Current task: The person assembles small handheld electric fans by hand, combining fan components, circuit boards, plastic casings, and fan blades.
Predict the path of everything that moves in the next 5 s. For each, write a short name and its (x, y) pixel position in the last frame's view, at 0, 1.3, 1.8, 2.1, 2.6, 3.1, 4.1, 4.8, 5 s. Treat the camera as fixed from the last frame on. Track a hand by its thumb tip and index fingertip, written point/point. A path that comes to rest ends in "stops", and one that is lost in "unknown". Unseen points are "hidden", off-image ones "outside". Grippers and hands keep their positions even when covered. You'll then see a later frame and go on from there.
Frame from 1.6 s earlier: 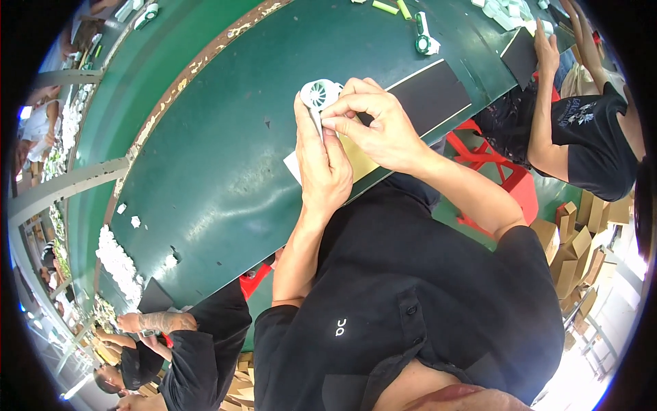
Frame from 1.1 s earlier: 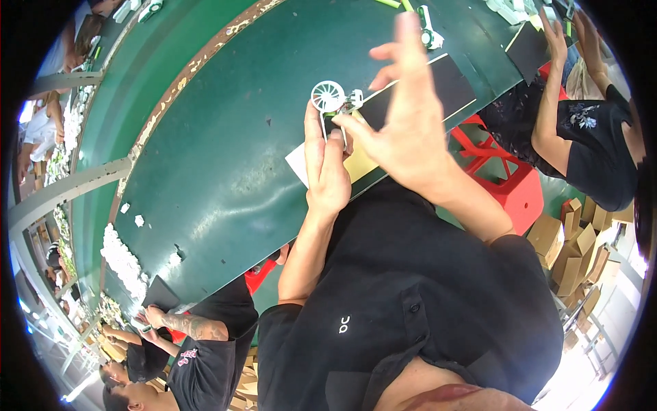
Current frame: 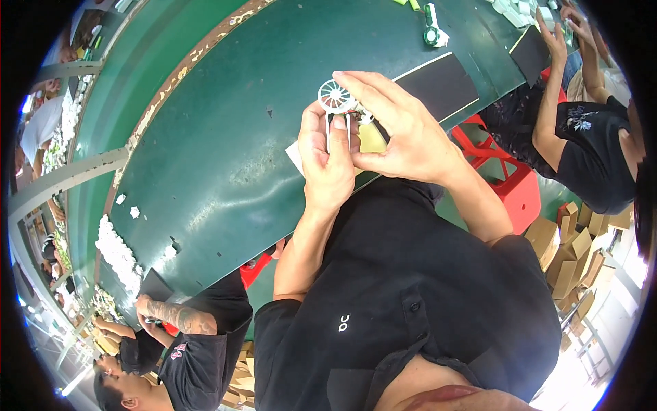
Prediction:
pale mint fan casing with round grille: (338, 109) (337, 100) (338, 99) (337, 100) (321, 96) (330, 103) (324, 108) (334, 110) (366, 129)
green fan front panel with circuit board and blades: (365, 116) (369, 95) (366, 98) (371, 105) (362, 101) (358, 101) (357, 101) (357, 117) (382, 133)
black foam pad: (338, 120) (339, 115) (339, 115) (338, 119) (328, 109) hidden hidden hidden hidden
left hand: (337, 116)/(340, 100) (338, 124)/(331, 77) (340, 125)/(328, 79) (340, 127)/(328, 83) (328, 115)/(313, 77) (342, 125)/(322, 79) (341, 127)/(301, 83) (347, 128)/(317, 82) (362, 131)/(347, 87)
right hand: (355, 148)/(339, 79) (362, 143)/(338, 62) (373, 70)/(358, 94) (360, 80)/(345, 110) (373, 111)/(364, 66) (361, 104)/(356, 72) (357, 100)/(351, 79) (355, 108)/(344, 84) (352, 92)/(344, 83)

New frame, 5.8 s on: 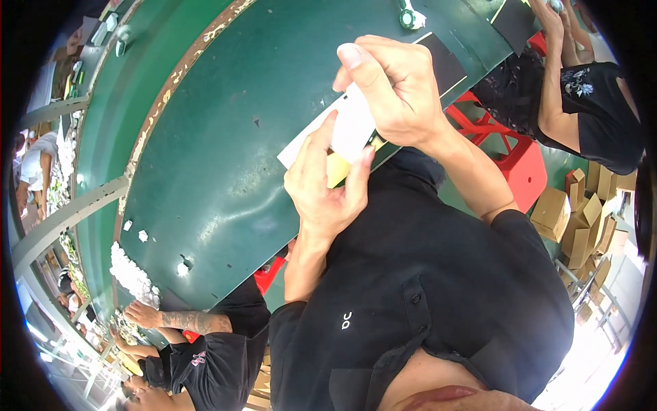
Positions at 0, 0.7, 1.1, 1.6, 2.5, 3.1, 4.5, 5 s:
pale mint fan casing with round grille: (351, 123) (312, 108) (239, 70) outside outside outside hidden hidden
green fan front panel with circuit board and blades: (325, 118) (293, 112) (229, 74) outside hidden hidden hidden hidden
pale mint fan casing with round grille: hidden hidden hidden hidden hidden hidden (285, 85) (338, 98)
green fan front panel with circuit board and blades: (409, 14) (409, 14) (409, 14) (409, 14) (406, 8) (438, 35) (389, 58) (358, 86)
lime green cylindrical battery: outside outside outside outside outside (412, 8) (313, 108) hidden
left hand: (363, 144)/(329, 106) (301, 132)/(328, 103) (243, 88)/(258, 66) outside/(229, 1) outside outside (266, 80)/(295, 69) (305, 85)/(347, 73)
right hand: (346, 54)/(344, 77) (400, 27)/(369, 46) (401, 90)/(398, 82) (389, 105)/(387, 94) (399, 39)/(402, 19) (435, 55)/(450, 31) (419, 60)/(380, 17) (381, 73)/(337, 54)

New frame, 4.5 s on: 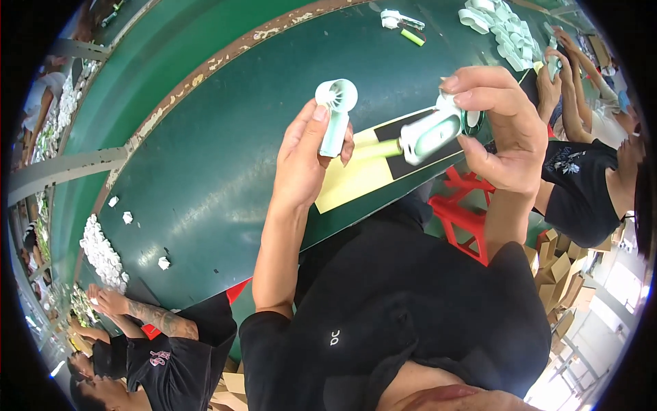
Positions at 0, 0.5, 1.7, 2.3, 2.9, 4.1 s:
pale mint fan casing with round grille: (335, 114) (377, 141) (367, 147) (363, 138) (359, 134) (332, 157)
green fan front panel with circuit board and blades: (441, 125) (414, 142) (401, 107) (404, 109) (401, 114) (357, 143)
lime green cylindrical battery: (376, 150) hidden (366, 155) (358, 155) (355, 146) (336, 171)
left hand: (322, 104)/(346, 101) (355, 121)/(388, 120) (370, 161)/(358, 109) (361, 157)/(352, 105) (357, 152)/(343, 104) (339, 174)/(316, 134)
right hand: (465, 136)/(458, 99) (435, 137)/(420, 117) (432, 108)/(410, 90) (432, 108)/(417, 93) (424, 117)/(414, 97) (393, 145)/(378, 129)

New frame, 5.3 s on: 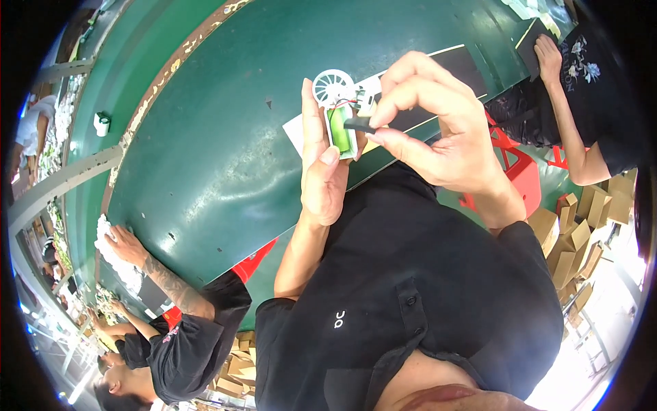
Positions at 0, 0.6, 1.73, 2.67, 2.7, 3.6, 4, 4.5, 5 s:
pale mint fan casing with round grille: (337, 106) (323, 102) (338, 102) (337, 112) (337, 112) (318, 96) (320, 93) (313, 90) (311, 96)
green fan front panel with circuit board and blades: (365, 97) (361, 93) hidden hidden hidden (340, 86) (348, 92) (357, 98) (360, 102)
lime green cylindrical battery: (339, 129) (326, 122) hidden (345, 115) (345, 115) (318, 122) (330, 111) (319, 105) (318, 112)
black foam pad: (359, 124) (330, 41) (292, 26) (271, 77) (270, 76) (347, 118) (343, 122) (328, 118) (331, 125)
left hand: (335, 146)/(304, 83) (326, 129)/(292, 83) (343, 139)/(312, 71) (341, 126)/(338, 80) (343, 126)/(336, 81) (325, 144)/(290, 74) (343, 149)/(289, 72) (336, 128)/(277, 77) (330, 127)/(271, 80)
right hand: (380, 132)/(382, 110) (364, 119)/(350, 47) (357, 109)/(297, 45) (364, 106)/(294, 85) (363, 105)/(293, 85) (373, 114)/(375, 109) (365, 109)/(372, 102) (345, 115)/(343, 107) (345, 115)/(344, 104)

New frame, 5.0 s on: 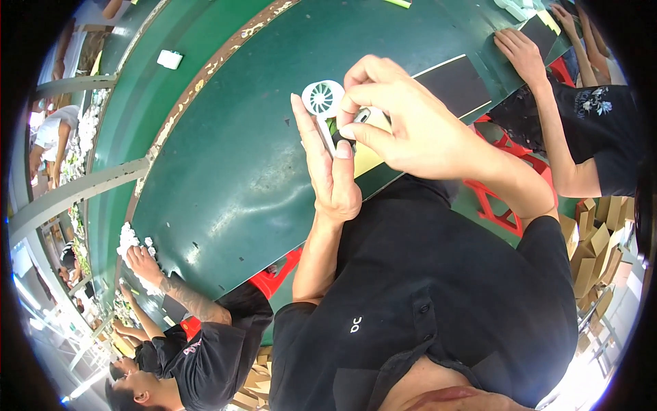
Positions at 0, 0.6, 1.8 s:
green fan front panel with circuit board and blades: (370, 117) (354, 111) (371, 112)
left hand: (343, 141)/(289, 99) (346, 156)/(291, 100) (349, 157)/(297, 97)
right hand: (355, 130)/(354, 120) (374, 133)/(379, 112) (360, 129)/(367, 122)

